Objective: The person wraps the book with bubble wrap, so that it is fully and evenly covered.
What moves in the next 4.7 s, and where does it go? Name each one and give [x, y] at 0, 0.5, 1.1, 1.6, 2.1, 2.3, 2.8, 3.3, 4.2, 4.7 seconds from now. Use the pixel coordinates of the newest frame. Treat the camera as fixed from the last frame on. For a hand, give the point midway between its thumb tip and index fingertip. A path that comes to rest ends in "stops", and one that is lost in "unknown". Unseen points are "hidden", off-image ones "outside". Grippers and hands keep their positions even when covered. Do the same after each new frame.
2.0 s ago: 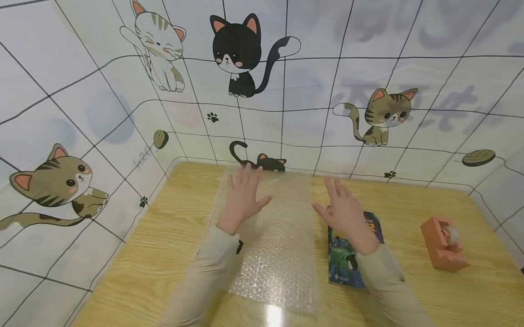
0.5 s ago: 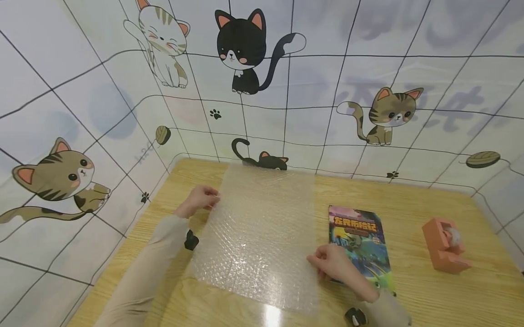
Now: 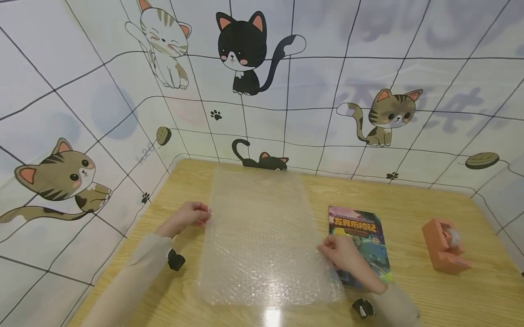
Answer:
colorful paperback book: [359, 246] [359, 246] [359, 246] [359, 246] [359, 246] [359, 246] [359, 246] [359, 246] [360, 249] [368, 252]
left hand: [213, 214] [205, 235] [211, 255] [213, 261] [215, 263] [217, 272] [286, 277] [335, 291] [351, 276] [355, 277]
right hand: [323, 249] [323, 230] [322, 213] [321, 211] [328, 206] [338, 208] [365, 211] [371, 212] [374, 220] [388, 226]

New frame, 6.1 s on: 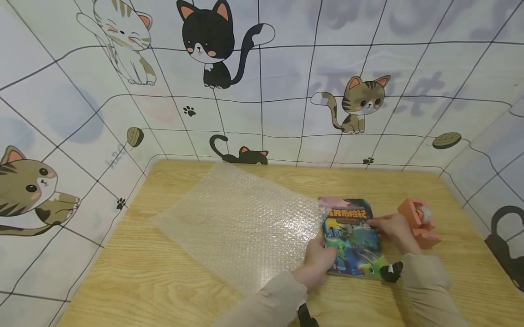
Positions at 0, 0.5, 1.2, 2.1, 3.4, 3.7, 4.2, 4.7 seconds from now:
colorful paperback book: [350, 236] [354, 239] [367, 235] [325, 211] [252, 217] [250, 221] [251, 224] [250, 226]
left hand: [340, 248] [337, 248] [341, 243] [299, 214] [229, 224] [228, 228] [228, 232] [230, 233]

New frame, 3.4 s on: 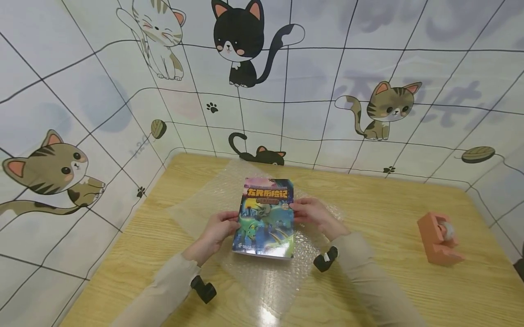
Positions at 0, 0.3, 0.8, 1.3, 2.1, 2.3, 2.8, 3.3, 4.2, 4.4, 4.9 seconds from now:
colorful paperback book: [266, 216] [264, 221] [264, 223] stops
left hand: [243, 221] [242, 225] [241, 229] [242, 231] [243, 230] [243, 227] [243, 227] [244, 226] [252, 230] stops
right hand: [293, 207] [290, 211] [290, 214] [290, 216] [289, 219] [290, 219] [287, 190] [275, 178] [265, 173] [264, 174] [264, 192]

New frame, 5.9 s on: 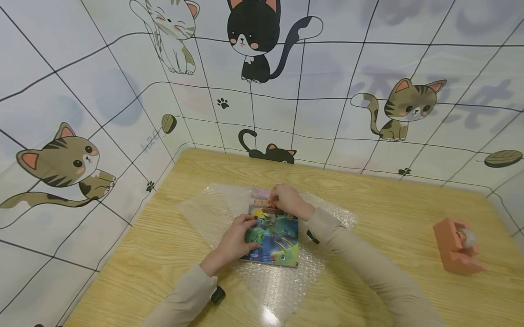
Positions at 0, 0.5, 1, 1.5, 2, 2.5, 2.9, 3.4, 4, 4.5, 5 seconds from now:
right hand: [274, 202] [275, 205] [275, 204] [276, 210] [284, 261] [287, 313] [289, 299] [290, 259] [289, 241] stops

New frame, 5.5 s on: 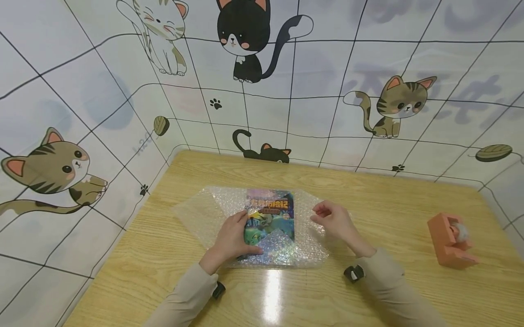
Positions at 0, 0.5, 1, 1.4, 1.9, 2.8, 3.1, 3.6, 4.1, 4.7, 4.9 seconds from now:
clear bubble wrap sheet: [264, 227] [264, 227] [265, 227] [264, 227] [259, 228] [253, 227] stops
right hand: [315, 216] [344, 206] [345, 215] [330, 214] [289, 211] [265, 216] [264, 218] [263, 223] [269, 225] [274, 221] [273, 221]

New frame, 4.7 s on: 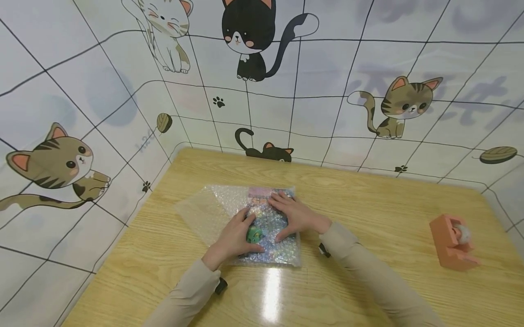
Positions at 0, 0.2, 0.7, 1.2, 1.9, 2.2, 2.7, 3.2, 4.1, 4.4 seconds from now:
clear bubble wrap sheet: [255, 225] [255, 225] [255, 225] [255, 225] [257, 226] [261, 225] [270, 223] stops
left hand: [263, 232] [263, 232] [249, 226] [171, 211] [197, 209] [217, 201] [272, 205] [290, 218] [279, 227] [281, 228]

